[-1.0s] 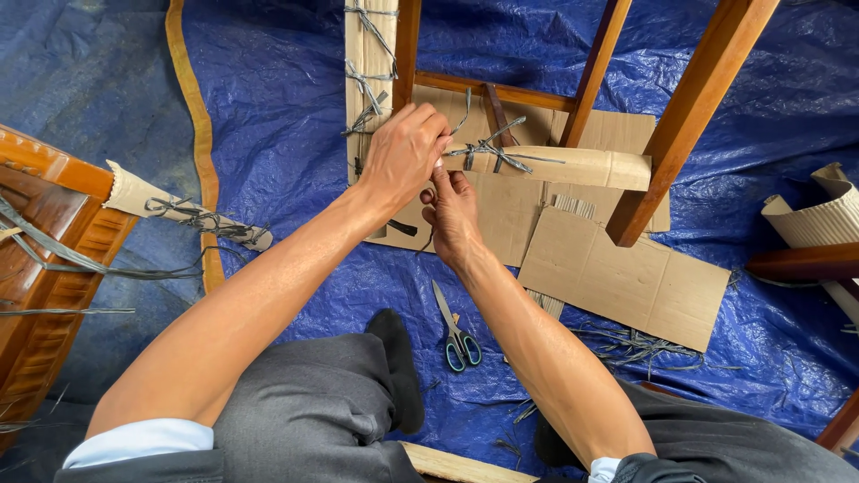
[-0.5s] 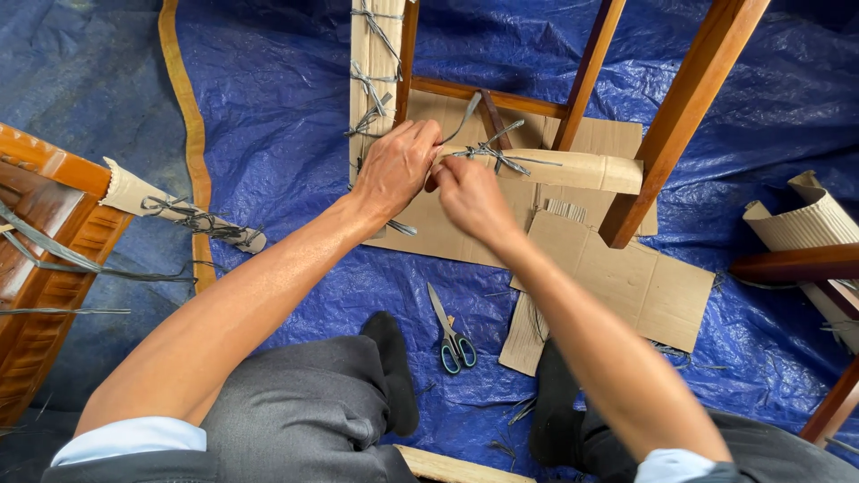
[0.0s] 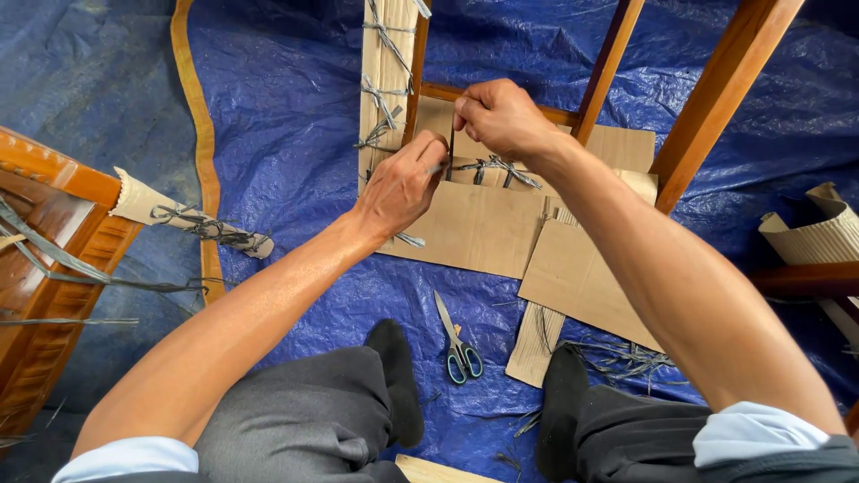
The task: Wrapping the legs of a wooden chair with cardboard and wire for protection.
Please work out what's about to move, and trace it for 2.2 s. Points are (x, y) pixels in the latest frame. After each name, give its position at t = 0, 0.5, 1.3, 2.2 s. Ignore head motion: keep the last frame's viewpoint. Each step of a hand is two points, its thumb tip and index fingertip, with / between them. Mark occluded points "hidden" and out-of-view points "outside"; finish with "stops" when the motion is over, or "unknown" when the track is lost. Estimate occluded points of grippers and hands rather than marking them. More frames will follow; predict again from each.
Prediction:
grey tying wire strand: (450, 158) (448, 141) (449, 174) (452, 178)
left hand: (437, 165)/(440, 159) (435, 159)/(440, 155) (451, 139)/(442, 125) (453, 140)/(444, 119)
right hand: (457, 106)/(461, 134) (460, 92)/(459, 103) (451, 195)/(464, 186) (445, 188)/(435, 202)

